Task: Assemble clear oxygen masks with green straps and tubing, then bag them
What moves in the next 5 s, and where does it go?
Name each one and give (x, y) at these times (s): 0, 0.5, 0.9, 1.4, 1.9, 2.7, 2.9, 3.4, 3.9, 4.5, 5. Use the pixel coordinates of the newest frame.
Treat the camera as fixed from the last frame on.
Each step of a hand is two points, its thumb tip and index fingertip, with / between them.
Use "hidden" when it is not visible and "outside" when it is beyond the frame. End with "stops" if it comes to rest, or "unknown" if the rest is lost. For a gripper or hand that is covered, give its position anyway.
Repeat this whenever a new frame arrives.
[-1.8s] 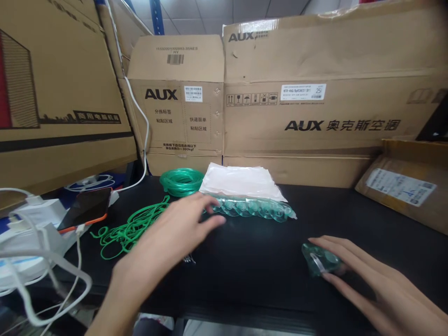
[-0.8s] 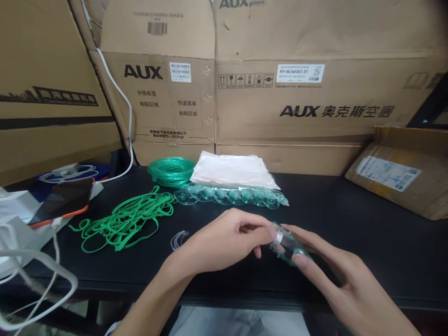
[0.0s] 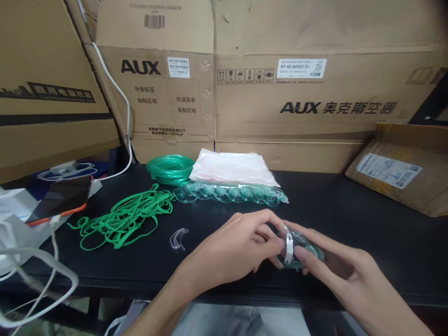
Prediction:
clear green oxygen mask: (300, 249) (301, 250) (303, 244) (304, 244) (307, 245) (305, 253) (304, 254) (301, 242) (291, 237) stops
curved metal nose clip: (289, 248) (290, 248) (295, 238) (294, 236) (296, 238) (297, 234) (292, 242) (280, 237) (233, 237) (183, 237) (187, 240)
left hand: (286, 244)/(290, 242) (284, 240)/(279, 238) (290, 245)/(292, 246) (299, 243)/(295, 252) (300, 246)/(297, 254) (299, 244)/(304, 232) (304, 258)/(303, 238) (289, 252)/(288, 229) (259, 252)/(254, 250) (192, 248)/(199, 230) (187, 243)/(193, 230)
right hand: (291, 245)/(282, 224) (291, 248)/(282, 232) (297, 239)/(290, 227) (295, 241)/(287, 227) (298, 245)/(286, 225) (299, 233)/(294, 227) (301, 230)/(298, 227) (293, 250)/(293, 231) (289, 246)/(291, 229) stops

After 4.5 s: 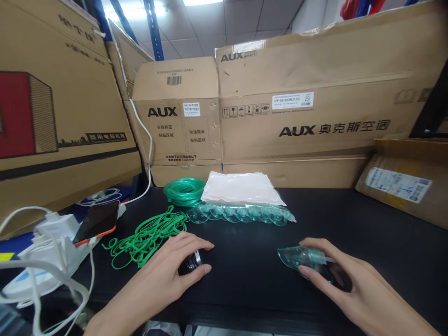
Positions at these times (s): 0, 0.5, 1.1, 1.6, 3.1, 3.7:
clear green oxygen mask: (300, 259) (300, 259) (300, 259) (301, 259) (319, 219) (291, 214)
left hand: (206, 267)/(212, 250) (201, 262)/(206, 250) (211, 256)/(213, 267) (202, 279)/(204, 264) (264, 213)/(264, 206) (275, 210)/(276, 206)
right hand: (300, 266)/(299, 248) (300, 265)/(297, 247) (301, 265)/(297, 248) (301, 266)/(297, 249) (318, 226)/(318, 216) (295, 217)/(285, 204)

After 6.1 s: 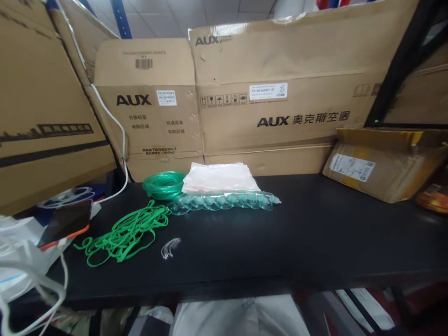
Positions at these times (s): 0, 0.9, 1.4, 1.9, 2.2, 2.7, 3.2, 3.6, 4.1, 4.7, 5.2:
clear green oxygen mask: (181, 205) (180, 203) (181, 203) (161, 199) (187, 209) (232, 236) stops

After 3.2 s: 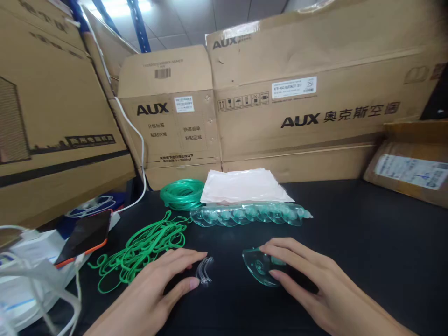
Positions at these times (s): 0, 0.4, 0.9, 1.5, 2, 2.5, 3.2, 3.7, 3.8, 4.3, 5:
clear green oxygen mask: (262, 266) (261, 265) (260, 264) (260, 264) (256, 263) (261, 265) (273, 249) (276, 238) (278, 238) (280, 241) (282, 236)
curved metal nose clip: hidden hidden hidden (214, 269) (218, 262) (226, 274) (248, 254) (268, 235) (271, 238) (274, 240) (267, 233)
left hand: (201, 277)/(208, 255) (211, 275)/(214, 256) (205, 276)/(211, 263) (215, 276)/(221, 262) (221, 269)/(226, 253) (226, 277)/(235, 260) (249, 246)/(254, 259) (258, 233)/(261, 242) (263, 240)/(266, 249) (270, 245)/(266, 251) (270, 241)/(268, 246)
right hand: (276, 274)/(257, 251) (272, 270)/(257, 255) (271, 267)/(255, 253) (271, 268)/(257, 254) (273, 271)/(257, 253) (274, 271)/(257, 256) (272, 253)/(266, 235) (277, 241)/(266, 224) (277, 241)/(265, 226) (276, 245)/(262, 230) (280, 243)/(267, 231)

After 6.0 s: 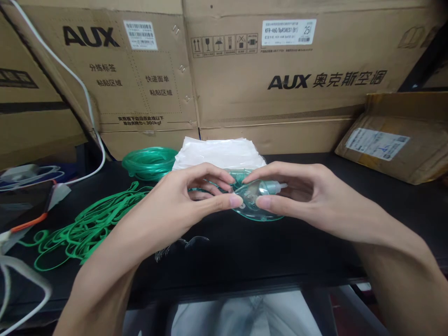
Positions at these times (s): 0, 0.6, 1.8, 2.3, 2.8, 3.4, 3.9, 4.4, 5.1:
clear green oxygen mask: (258, 200) (250, 180) (252, 193) (253, 194) (259, 194) (258, 185) (254, 180) (262, 172) (256, 178)
curved metal nose clip: (240, 203) (238, 167) (250, 178) (253, 179) (258, 179) (257, 171) (251, 165) (256, 162) (251, 169)
left hand: (241, 204)/(234, 190) (246, 163)/(246, 182) (254, 181)/(256, 192) (258, 185)/(257, 195) (253, 184)/(255, 199) (255, 174)/(257, 183) (263, 182)/(254, 188) (253, 181)/(247, 185) (254, 183)/(249, 164)
right hand: (253, 207)/(242, 190) (244, 191)/(244, 164) (249, 182)/(242, 164) (250, 187)/(239, 162) (251, 192)/(244, 166) (253, 182)/(251, 150) (263, 188)/(252, 136) (266, 184)/(272, 168) (255, 186)/(254, 173)

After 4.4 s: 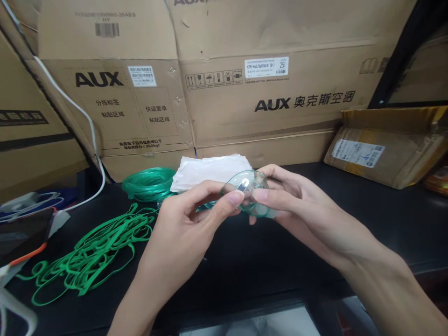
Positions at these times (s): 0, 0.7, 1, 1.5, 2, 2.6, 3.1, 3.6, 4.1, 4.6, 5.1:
clear green oxygen mask: (249, 194) (245, 200) (247, 205) (250, 214) (253, 211) (260, 218) (255, 214) (249, 207) (247, 213) stops
curved metal nose clip: (244, 186) (240, 192) (243, 195) (243, 204) (250, 202) (257, 211) (255, 211) (249, 200) (247, 207) (251, 225) (249, 223)
left hand: (243, 202)/(239, 205) (243, 204)/(239, 187) (246, 208)/(241, 197) (242, 207)/(240, 211) (247, 211)/(245, 202) (259, 217)/(252, 221) (251, 217)/(250, 219) (230, 196)/(242, 200) (232, 201)/(243, 210) (238, 206)/(247, 225) (234, 203)/(245, 218)
right hand: (252, 206)/(255, 192) (244, 207)/(242, 196) (243, 211)/(244, 205) (245, 224)/(245, 221) (250, 219)/(251, 215) (261, 225)/(258, 228) (258, 225)/(256, 227) (267, 195)/(264, 203) (268, 210)/(252, 206) (264, 209)/(259, 226) (263, 240)/(254, 219)

